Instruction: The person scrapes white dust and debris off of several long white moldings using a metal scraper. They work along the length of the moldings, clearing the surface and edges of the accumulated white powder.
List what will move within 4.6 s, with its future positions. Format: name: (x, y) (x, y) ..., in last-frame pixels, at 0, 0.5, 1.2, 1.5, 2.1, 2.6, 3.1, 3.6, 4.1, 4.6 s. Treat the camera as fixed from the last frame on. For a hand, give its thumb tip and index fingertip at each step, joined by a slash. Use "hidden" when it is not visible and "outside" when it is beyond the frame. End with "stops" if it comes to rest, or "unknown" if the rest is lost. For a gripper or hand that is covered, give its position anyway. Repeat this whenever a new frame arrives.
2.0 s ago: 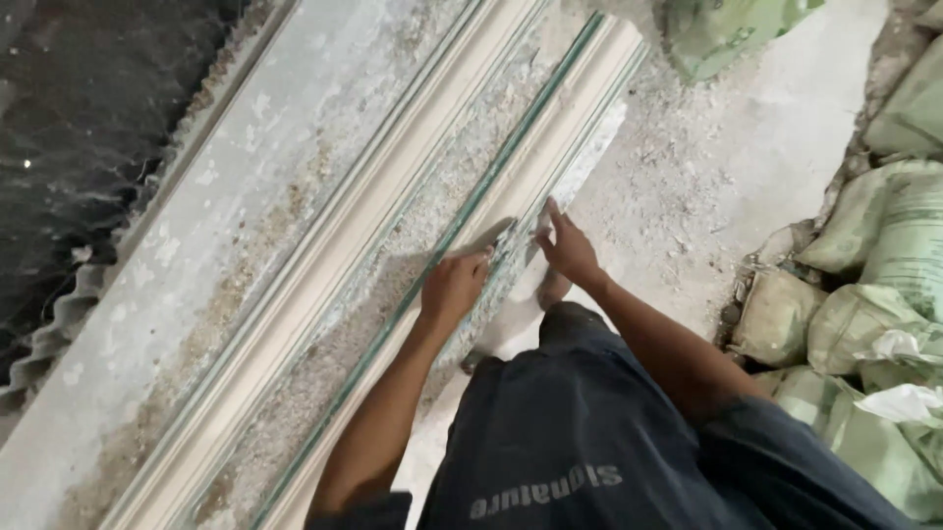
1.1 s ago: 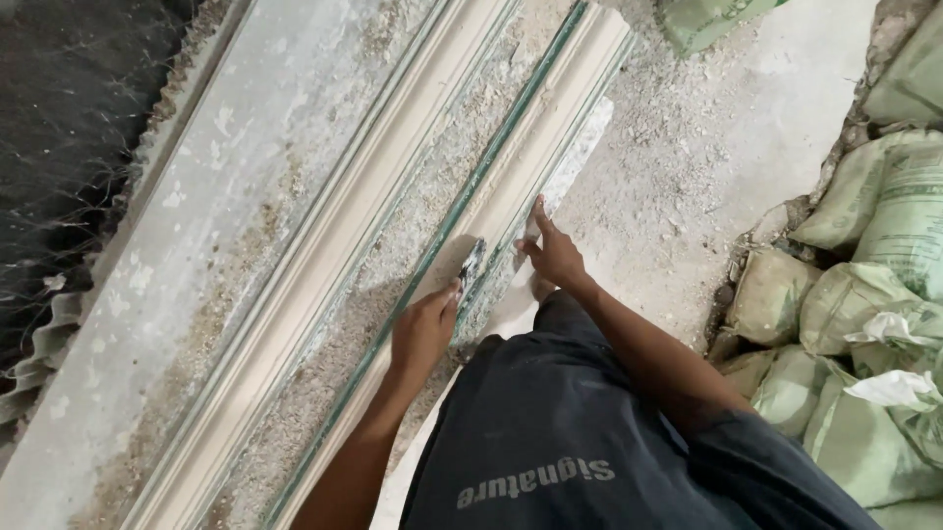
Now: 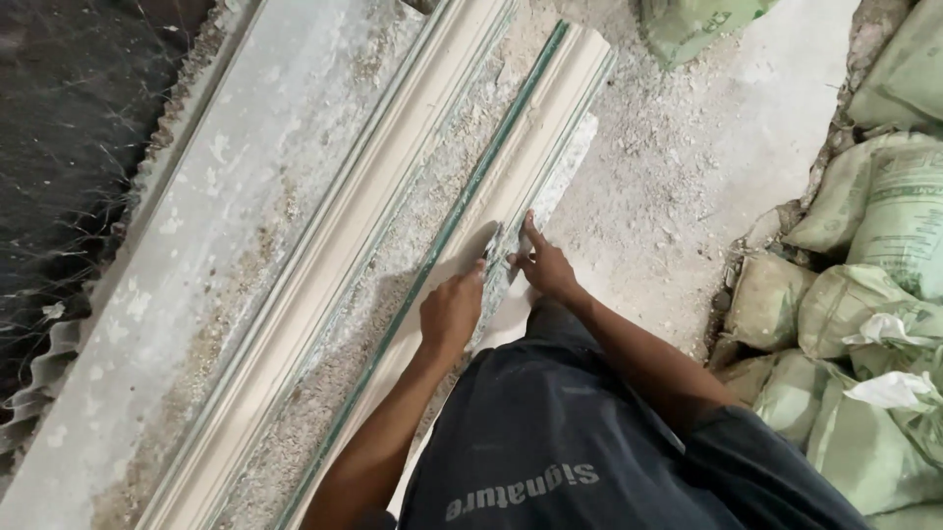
metal scraper with purple handle: (488, 250) (475, 270) (461, 315) (483, 269) (507, 248) (543, 234) (559, 214) (560, 226) (587, 196) (604, 180)
left hand: (479, 279)/(480, 263) (467, 291)/(469, 280) (428, 353)/(446, 324) (465, 306)/(466, 283) (496, 279)/(497, 252) (540, 257)/(536, 246) (550, 234)/(551, 223) (537, 267)/(540, 236) (575, 230)/(572, 216) (596, 209)/(590, 199)
right hand: (511, 258)/(532, 208) (506, 261)/(524, 220) (502, 259)/(549, 214) (507, 259)/(543, 224) (568, 227)/(567, 218) (637, 119)/(613, 121) (652, 111)/(617, 111) (651, 120)/(614, 120) (656, 123)/(613, 126) (658, 127)/(612, 127)

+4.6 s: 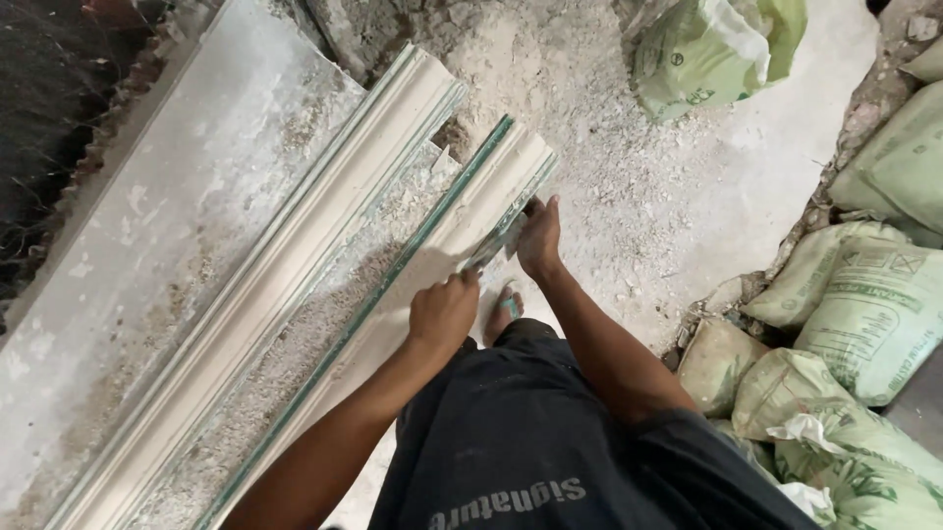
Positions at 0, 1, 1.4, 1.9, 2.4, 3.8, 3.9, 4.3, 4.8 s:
metal scraper with purple handle: (479, 258) (459, 252) (521, 175) (540, 168) (522, 167) outside outside outside outside
left hand: (466, 288)/(464, 276) (455, 265)/(447, 270) (522, 188)/(511, 197) (531, 191)/(525, 181) (517, 193)/(513, 197) outside outside outside outside
right hand: (556, 195)/(516, 186) (551, 199)/(515, 191) (547, 196)/(515, 182) (523, 198)/(506, 193) (535, 183)/(511, 170) outside outside outside outside

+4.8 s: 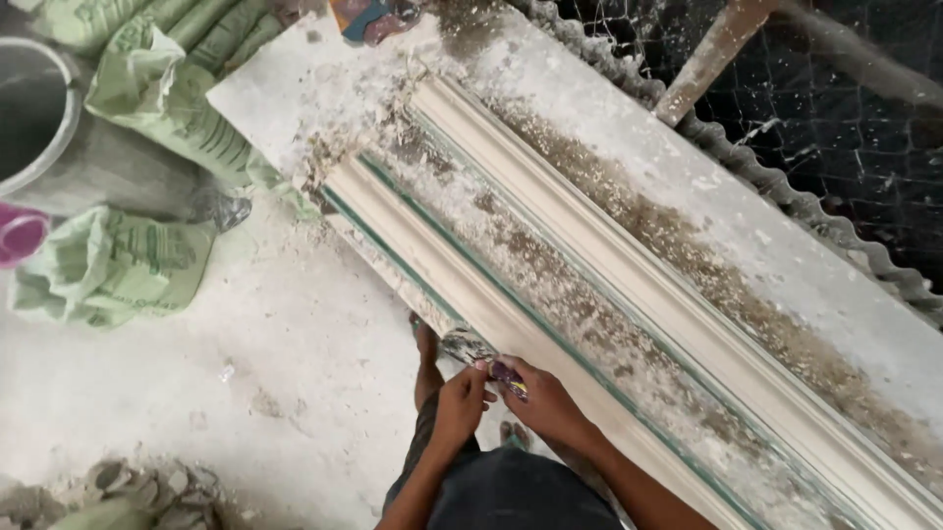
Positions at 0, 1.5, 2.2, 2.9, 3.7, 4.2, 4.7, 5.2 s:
metal scraper with purple handle: (483, 361) (480, 154) (434, 118) (478, 138) (407, 84) (443, 112) (511, 162) (491, 148)
left hand: (482, 366)/(494, 379) (454, 156)/(455, 151) (415, 127)/(417, 121) (420, 136)/(410, 111) (400, 117)/(406, 105) (426, 113)/(425, 113) (491, 159)/(494, 157) (457, 127)/(483, 137)
right hand: (502, 389)/(497, 358) (478, 157)/(482, 156) (435, 119)/(439, 117) (482, 142)/(495, 148) (412, 94)/(419, 101) (571, 263)/(590, 253) (575, 308)/(602, 298) (572, 311)/(607, 299)

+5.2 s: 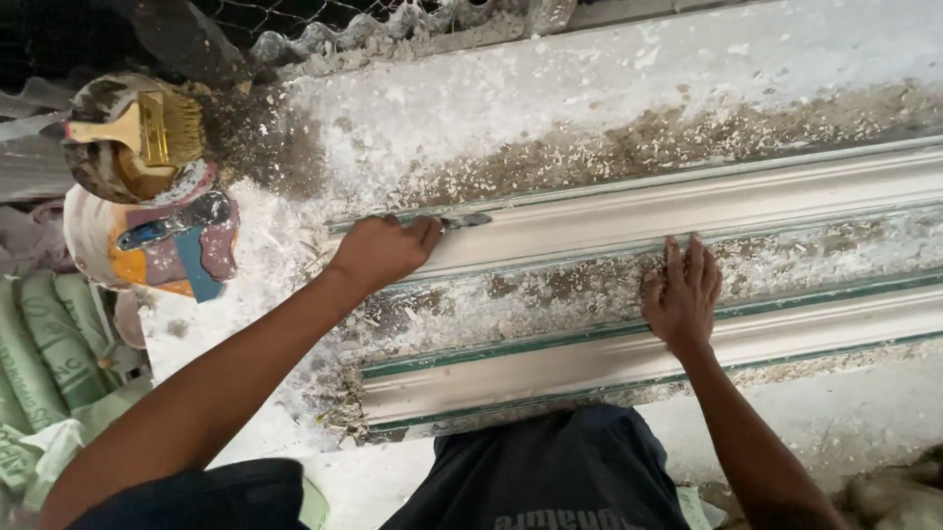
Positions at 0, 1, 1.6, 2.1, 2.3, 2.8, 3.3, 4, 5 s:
metal scraper with purple handle: (446, 224) (484, 220) (442, 204) (444, 210) (577, 186) (512, 224) (496, 228) (572, 215) (530, 204)
left hand: (396, 241)/(426, 221) (453, 235)/(461, 219) (433, 218)/(426, 208) (426, 222)/(425, 205) (562, 198)/(553, 204) (483, 241)/(506, 221) (453, 245)/(472, 225) (607, 245)/(607, 242) (506, 219)/(520, 205)
right hand: (655, 276)/(675, 238) (639, 275)/(657, 238) (630, 277)/(657, 239) (627, 276)/(653, 240) (627, 276)/(652, 239) (630, 280)/(655, 242) (625, 279)/(649, 242) (725, 256)/(751, 223) (718, 251)/(747, 223)

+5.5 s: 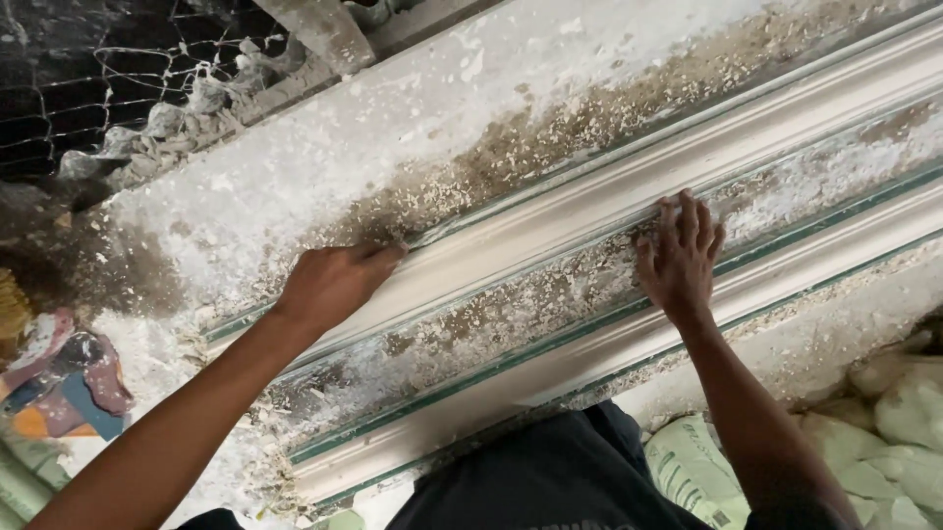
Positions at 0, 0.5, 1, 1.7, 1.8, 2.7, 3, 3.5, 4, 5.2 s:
metal scraper with purple handle: (413, 241) (448, 238) (488, 208) (591, 170) (601, 152) (511, 156) (675, 67) (595, 112) (733, 71) (705, 87)
left hand: (384, 270)/(403, 249) (432, 260)/(437, 246) (477, 225)/(467, 235) (554, 193)/(556, 179) (574, 173)/(569, 162) (516, 172)/(493, 159) (667, 85)/(652, 80) (595, 129)/(568, 114) (697, 106)/(721, 69) (664, 120)/(692, 89)
right hand: (643, 235)/(669, 196) (638, 238)/(663, 199) (637, 234)/(666, 193) (630, 229)/(657, 185) (629, 225)/(653, 180) (815, 118)/(831, 73) (811, 118)/(832, 69) (827, 113)/(852, 62) (849, 120)/(859, 76) (893, 109)/(901, 73)

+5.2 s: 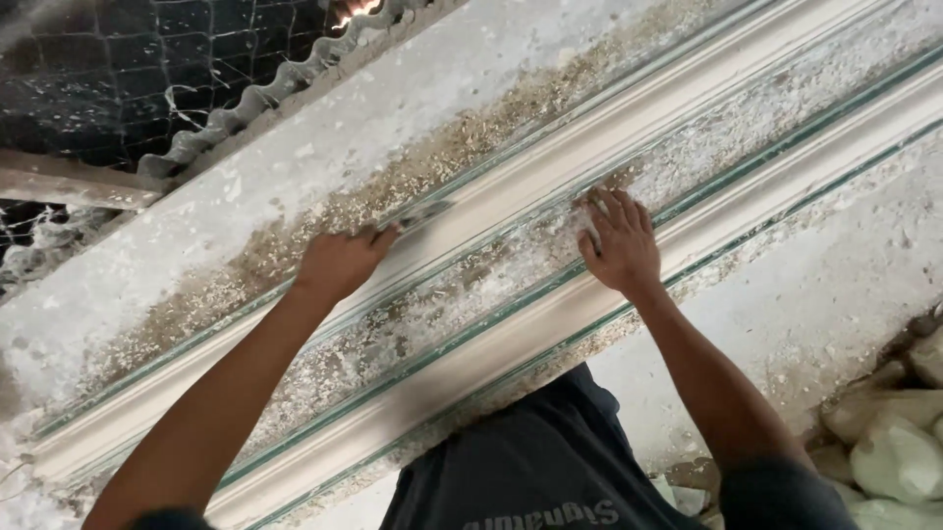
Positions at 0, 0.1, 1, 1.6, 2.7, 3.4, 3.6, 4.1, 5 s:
metal scraper with purple handle: (407, 221) (493, 173) (429, 161) (581, 114) (498, 154) (615, 108) (543, 148) (721, 39) (729, 65)
left hand: (366, 249)/(396, 222) (485, 187)/(468, 193) (418, 165)/(401, 166) (570, 127)/(556, 130) (478, 176)/(487, 158) (596, 123)/(590, 125) (521, 167)/(528, 149) (701, 62)/(694, 62) (705, 87)/(716, 72)
right hand: (587, 235)/(591, 204) (578, 241)/(585, 209) (747, 134)/(745, 128) (727, 141)/(738, 106) (716, 164)/(730, 129) (724, 168)/(736, 133) (725, 168)/(741, 128) (735, 172)/(741, 132) (898, 82)/(914, 45)

